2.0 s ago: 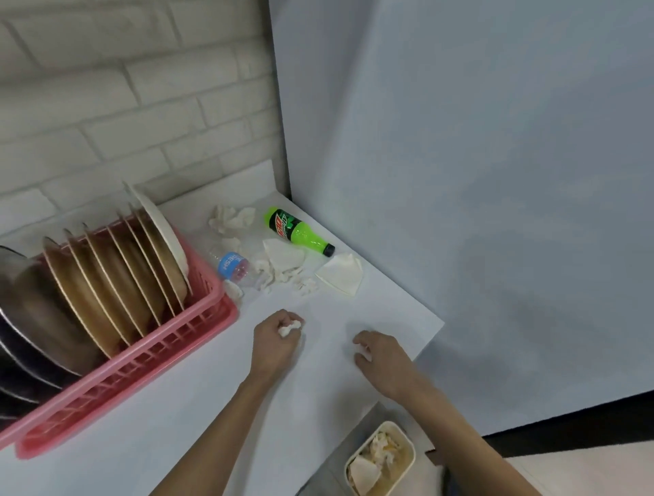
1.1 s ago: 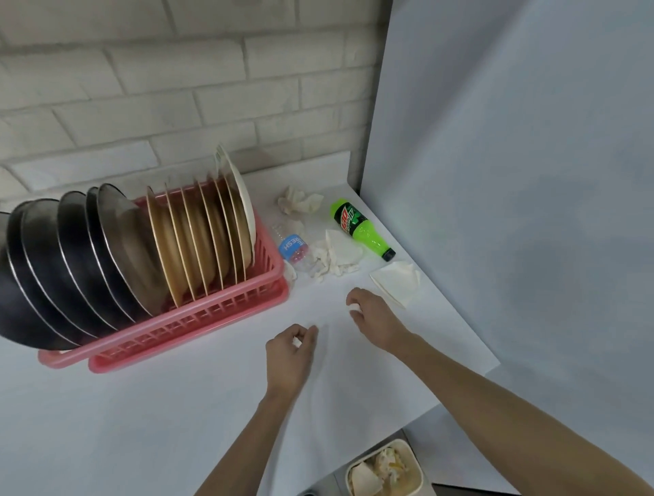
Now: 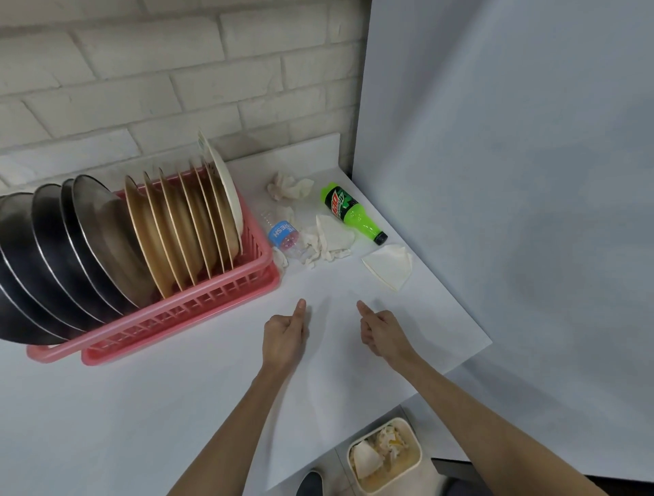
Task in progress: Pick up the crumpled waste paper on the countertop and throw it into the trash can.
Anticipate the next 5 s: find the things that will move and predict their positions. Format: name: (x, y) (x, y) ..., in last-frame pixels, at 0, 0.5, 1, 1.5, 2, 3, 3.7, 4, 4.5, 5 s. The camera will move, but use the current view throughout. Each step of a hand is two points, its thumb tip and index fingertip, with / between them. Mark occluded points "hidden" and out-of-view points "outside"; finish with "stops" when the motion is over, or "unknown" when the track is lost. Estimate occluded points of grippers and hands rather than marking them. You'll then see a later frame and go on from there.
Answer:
crumpled white paper wad: hidden hidden hidden outside outside (376, 447) stops
crumpled white paper wad: hidden hidden hidden hidden outside outside (392, 459) (392, 459) (392, 459) hidden
left hand: (302, 301)/(300, 345) (320, 323)/(300, 357) (409, 413)/(381, 457) outside outside (383, 444)/(377, 451) (357, 463)/(359, 475) (362, 485)/(364, 491) outside outside
right hand: (357, 304)/(378, 331) (386, 349)/(391, 395) (442, 470)/outside outside outside outside (402, 469)/(404, 476) outside outside outside

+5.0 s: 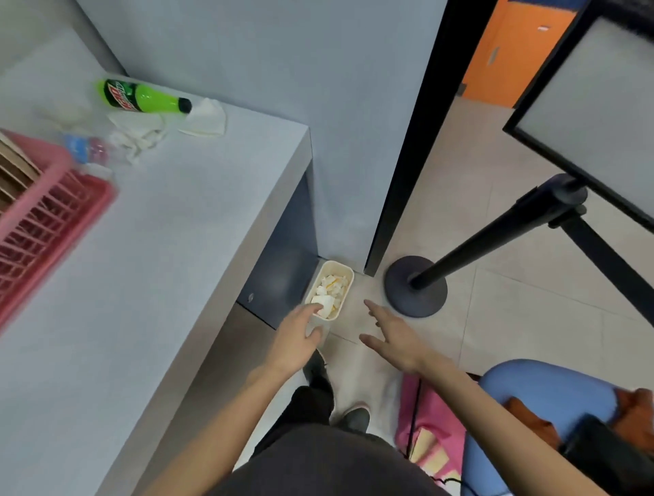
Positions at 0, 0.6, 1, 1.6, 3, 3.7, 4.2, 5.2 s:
folded white paper napkin: (138, 125) (138, 125) (138, 125) (148, 123) (196, 164) (189, 170) (185, 163) (295, 264)
fan-shaped white paper napkin: (205, 119) (205, 119) (205, 119) (205, 119) (202, 127) (217, 143) (216, 144) (348, 264)
left hand: (319, 327)/(322, 307) (247, 235)/(236, 204) (200, 219)/(189, 194) (140, 124)/(121, 101) (195, 173)/(172, 143) (170, 168)/(175, 162) (173, 162)/(171, 156) (287, 268)/(282, 235)
right hand: (360, 337)/(366, 302) (291, 228)/(293, 181) (234, 195)/(230, 165) (238, 159)/(229, 153) (215, 142)/(212, 122) (231, 155)/(220, 128) (231, 144)/(224, 136) (351, 281)/(353, 281)

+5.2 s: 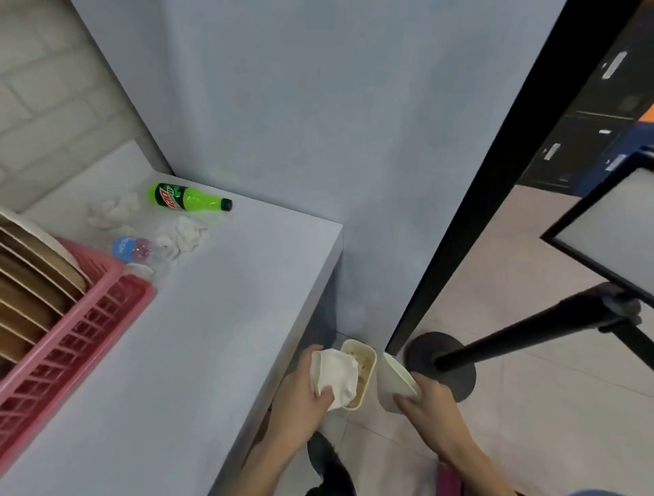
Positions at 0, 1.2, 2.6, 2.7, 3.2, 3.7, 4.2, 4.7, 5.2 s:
folded white paper napkin: (335, 376) (345, 401) (345, 391) stops
fan-shaped white paper napkin: (395, 381) (382, 398) (353, 361) stops
left hand: (330, 385)/(325, 347) (336, 407)/(337, 396) (344, 414)/(346, 409) (344, 413)/(345, 408) (343, 406)/(346, 403) (355, 416)/(360, 412) (364, 421)/(368, 400) (291, 367)/(303, 351) (224, 330)/(223, 309)
right hand: (399, 401)/(403, 403) (385, 406)/(381, 407) (360, 369)/(355, 359) (360, 375)/(356, 361) (373, 401)/(366, 390) (386, 426)/(377, 413) (392, 433)/(386, 395) (352, 331)/(344, 332) (281, 278)/(276, 285)

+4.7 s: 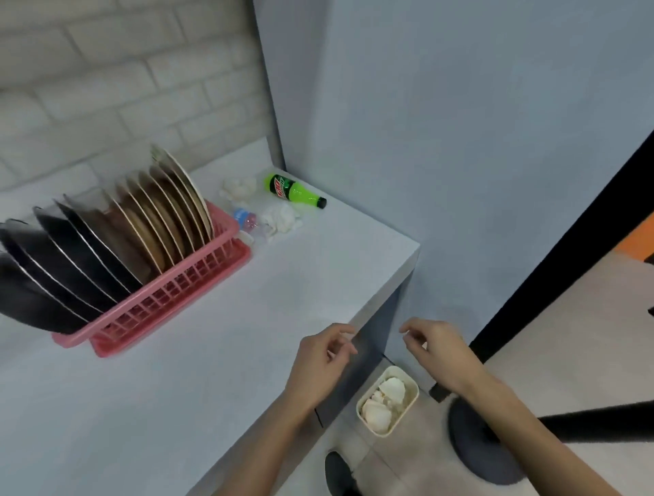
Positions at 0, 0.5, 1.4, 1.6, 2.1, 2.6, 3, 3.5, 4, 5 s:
crumpled white tissue piece: hidden hidden (294, 222) (293, 236) (295, 252) (293, 252) (291, 250) (288, 240) (285, 228) hidden
crumpled white tissue piece: (285, 216) (285, 216) (285, 216) (285, 216) (285, 216) (284, 223) (302, 214) (318, 215) (325, 212) (469, 334)
left hand: (345, 345)/(359, 335) (296, 301)/(299, 285) (298, 235)/(293, 220) (302, 246)/(296, 240) (297, 257)/(298, 257) (290, 257)/(296, 252) (289, 251)/(295, 258) (286, 258)/(295, 255) (298, 214)/(299, 233) (428, 307)/(406, 342)
right hand: (407, 335)/(399, 334) (354, 272)/(348, 277) (347, 265)/(334, 250) (346, 258)/(333, 249) (318, 226)/(304, 219) (292, 220)/(285, 217) (301, 217)/(310, 212) (319, 215)/(304, 215) (309, 208)/(325, 218) (452, 316)/(466, 354)

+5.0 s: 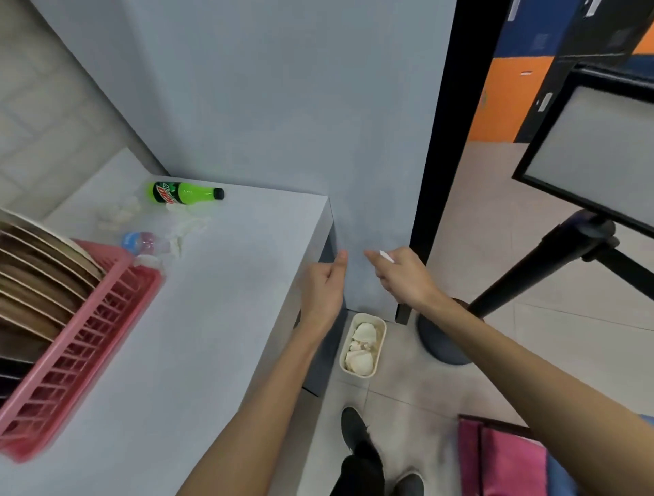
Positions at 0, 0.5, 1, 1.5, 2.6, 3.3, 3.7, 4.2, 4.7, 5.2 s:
crumpled white tissue piece: (386, 257) (401, 325) (384, 351) (377, 346) hidden hidden hidden hidden hidden hidden
left hand: (343, 249)/(334, 289) (362, 321)/(365, 331) (368, 349)/(369, 349) (361, 346)/(363, 341) (359, 342)/(365, 338) (341, 347)/(344, 333) (283, 331)/(277, 308) (204, 281)/(194, 259) (193, 267)/(184, 258) (174, 258)/(165, 262)
right hand: (366, 248)/(388, 275) (402, 310)/(403, 328) (382, 354)/(378, 353) (375, 349)/(375, 342) (377, 345)/(375, 336) (373, 349)/(361, 328) (320, 316)/(303, 296) (242, 256)/(225, 245) (229, 236)/(228, 241) (228, 222)/(224, 223)

